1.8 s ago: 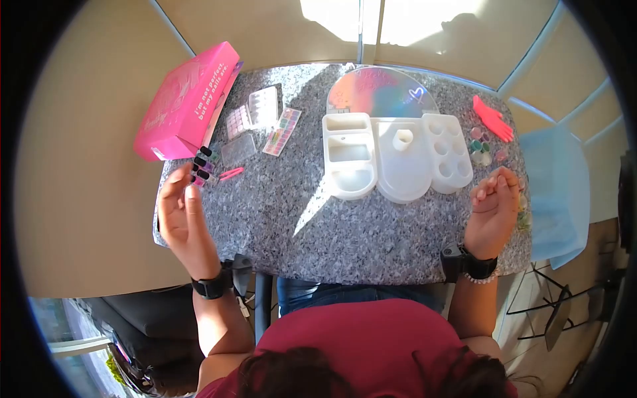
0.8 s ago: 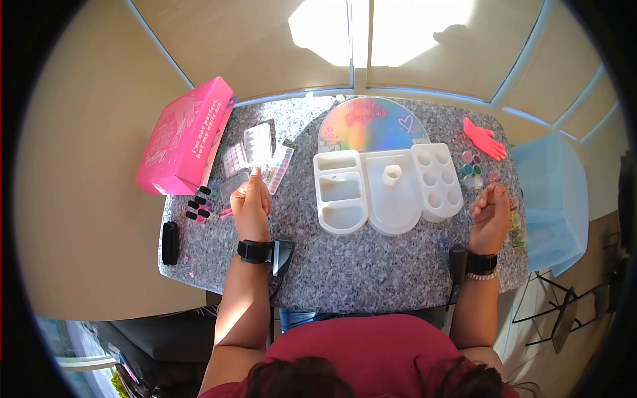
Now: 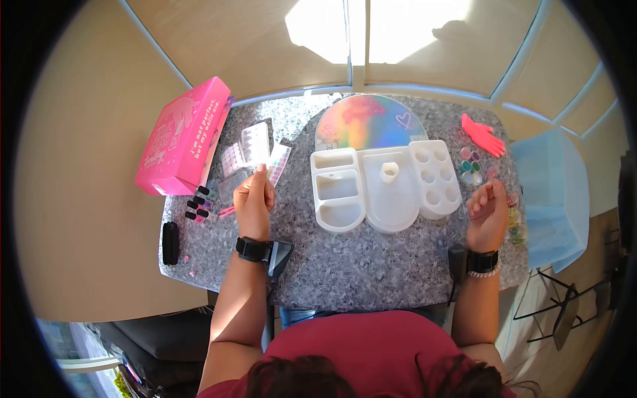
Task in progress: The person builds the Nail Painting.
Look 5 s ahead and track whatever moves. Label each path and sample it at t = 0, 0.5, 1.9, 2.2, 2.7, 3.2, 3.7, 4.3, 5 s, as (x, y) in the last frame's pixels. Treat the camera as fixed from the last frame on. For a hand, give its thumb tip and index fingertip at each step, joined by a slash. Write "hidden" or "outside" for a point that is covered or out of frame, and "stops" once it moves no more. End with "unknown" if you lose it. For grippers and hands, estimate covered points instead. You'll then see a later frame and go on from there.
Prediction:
holographic semicircular backboard: (369, 123) (369, 123) (378, 129) (383, 118) (385, 133) (384, 135) (376, 120) stops
pink glitter pot: (465, 152) (465, 152) (465, 152) (465, 152) (465, 152) (465, 152) (465, 152) (465, 152) (442, 149)
left hand: (257, 163)/(265, 196) (315, 115)/(311, 117) (311, 147)/(315, 136) (308, 136)/(313, 124) (317, 149)/(318, 139) (320, 151)/(317, 144) (316, 135)/(313, 131) (302, 157)/(295, 146) (317, 167)/(301, 144)
right hand: (500, 180)/(490, 184) (443, 112)/(430, 122) (442, 137)/(437, 135) (450, 128)/(444, 123) (446, 143)/(447, 141) (445, 144)/(448, 143) (437, 131)/(435, 127) (453, 171)/(450, 154) (466, 152)/(466, 145)

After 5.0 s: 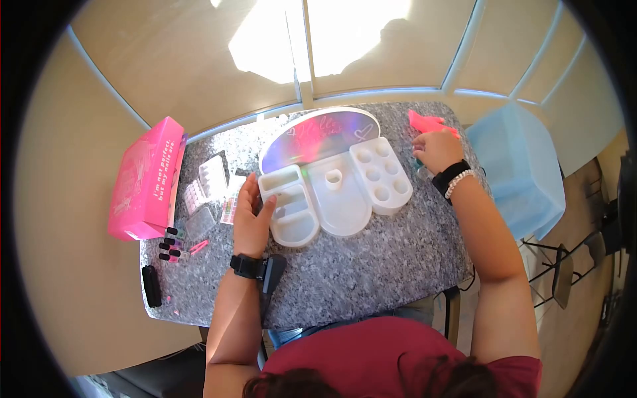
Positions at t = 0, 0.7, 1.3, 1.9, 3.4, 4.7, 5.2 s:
pink glitter pot: (390, 150) (362, 151) (361, 159) stops
purple glitter pot: (425, 149) (425, 149) (405, 146) (378, 143) (371, 158) stops
green glitter pot: (428, 159) (428, 159) hidden hidden (389, 161) (385, 172) (385, 172)
light blue glitter pot: hidden hidden hidden hidden hidden (430, 176) (387, 188)
left hand: (271, 192)/(253, 171) (279, 202)/(262, 178) stops
right hand: (417, 148)/(416, 140) (362, 151)/(362, 147) (422, 151)/(431, 146) (386, 146)/(377, 135) (398, 156)/(398, 144) (424, 184)/(421, 168) (390, 196)/(390, 181)

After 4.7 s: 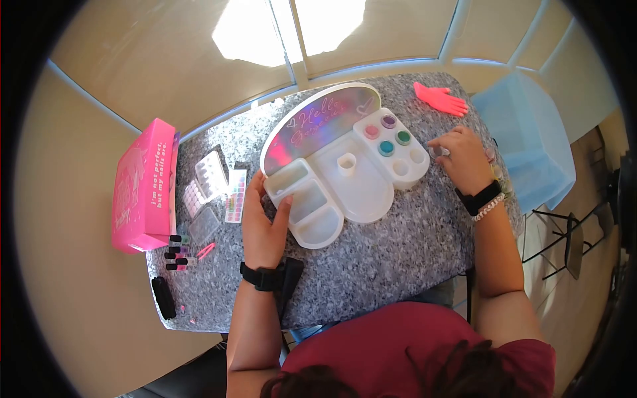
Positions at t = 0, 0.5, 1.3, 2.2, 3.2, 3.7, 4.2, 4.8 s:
white organizer tray: (351, 179) (352, 179) (352, 179) (340, 185) stops
light blue glitter pot: (444, 151) (402, 168) (389, 193) stops
white glitter pot: hidden hidden (420, 156) (415, 185) stops
light pink nail polish bottle: hidden hidden hidden (170, 270) (271, 210) stops
hot pink nail polish bottle: (173, 256) (173, 256) (173, 256) (173, 256) (173, 256) (169, 253) (260, 226) (284, 210)
left hand: (288, 196)/(266, 167) (288, 195)/(264, 167) (287, 195)/(261, 167) (165, 265)/(155, 266) (275, 215)/(259, 201) (170, 251)/(160, 248) (248, 234)/(243, 220) (282, 215)/(281, 198)
right hand: (438, 159)/(433, 142) (406, 176)/(405, 160) (421, 160)/(419, 148) (413, 191)/(410, 175) stops

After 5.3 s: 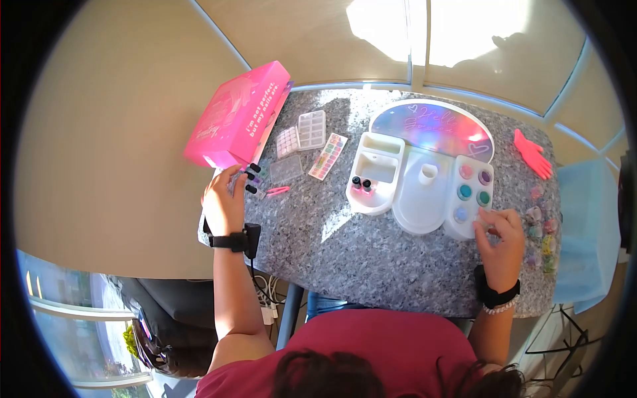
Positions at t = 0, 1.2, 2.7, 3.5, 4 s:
purple nail polish bottle: (252, 177) (376, 187) hidden (375, 190) (375, 190)
clear nail polish bottle: (255, 191) (255, 191) (255, 191) (252, 188) (364, 199)
left hand: (245, 173)/(235, 165) (375, 188)/(378, 177) (386, 195)/(388, 185) (251, 178)/(246, 181) (366, 202)/(366, 194)

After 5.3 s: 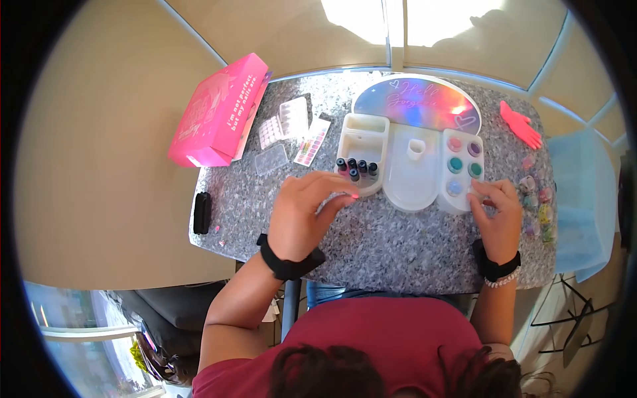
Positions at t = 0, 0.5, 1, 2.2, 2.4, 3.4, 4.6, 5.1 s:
white glitter pot: (476, 193) (475, 194) (486, 180) stops
pink tweezers: (352, 196) (383, 183) (399, 196) stops
pink nail foil roll: (529, 163) (529, 163) (529, 163) (501, 206) (506, 210) (507, 216) stops
green floral nail foil roll: (547, 232) (547, 232) (547, 232) (547, 232) (547, 232) (557, 229) (472, 212) (474, 212)
yellow nail foil roll: (545, 213) (545, 213) (545, 213) (545, 213) (545, 213) (545, 213) (547, 211) (510, 219)
left hand: (339, 192)/(337, 185) (376, 186)/(378, 180) (338, 139)/(327, 115) (418, 184)/(425, 178) (412, 179)/(419, 175) (448, 208)/(457, 200) (472, 213)/(475, 200) (470, 211)/(474, 198)
right hand: (472, 196)/(475, 179) (475, 195)/(479, 180) (495, 185)/(498, 170) (500, 216)/(506, 214) (506, 218)/(511, 217) (552, 226)/(563, 217) (544, 215)/(553, 210) (506, 230)/(519, 213)

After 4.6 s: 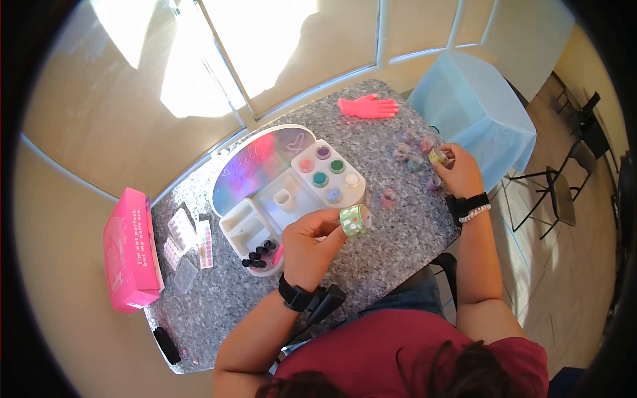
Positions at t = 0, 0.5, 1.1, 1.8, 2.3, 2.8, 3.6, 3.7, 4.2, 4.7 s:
green floral nail foil roll: (353, 220) (355, 218) (357, 219) (346, 224) (342, 223) (332, 229) (334, 229) (335, 230) (340, 231) (331, 227)
yellow nail foil roll: (437, 156) (380, 207) (372, 216) (358, 221) (354, 219) (342, 225) (342, 228) (343, 228) (327, 234) hidden
pale patterned nail foil roll: (402, 151) (402, 151) (402, 151) (402, 151) (402, 151) (401, 151) (350, 224) (349, 225) hidden hidden
left hand: (349, 223)/(347, 210) (347, 222)/(345, 208) (347, 224)/(346, 210) (341, 222)/(347, 211) (337, 221)/(339, 209) (329, 228)/(332, 219) (326, 228)/(329, 220) (327, 228)/(330, 220) (332, 232)/(335, 223) (319, 221)/(324, 212)
right hand: (436, 162)/(442, 150) (383, 218)/(383, 198) (371, 224)/(369, 204) (363, 232)/(367, 212) (427, 184)/(433, 168) (400, 156)/(397, 145) (354, 232)/(348, 218) (354, 234)/(348, 223) (355, 235)/(350, 225) (350, 227)/(343, 216)

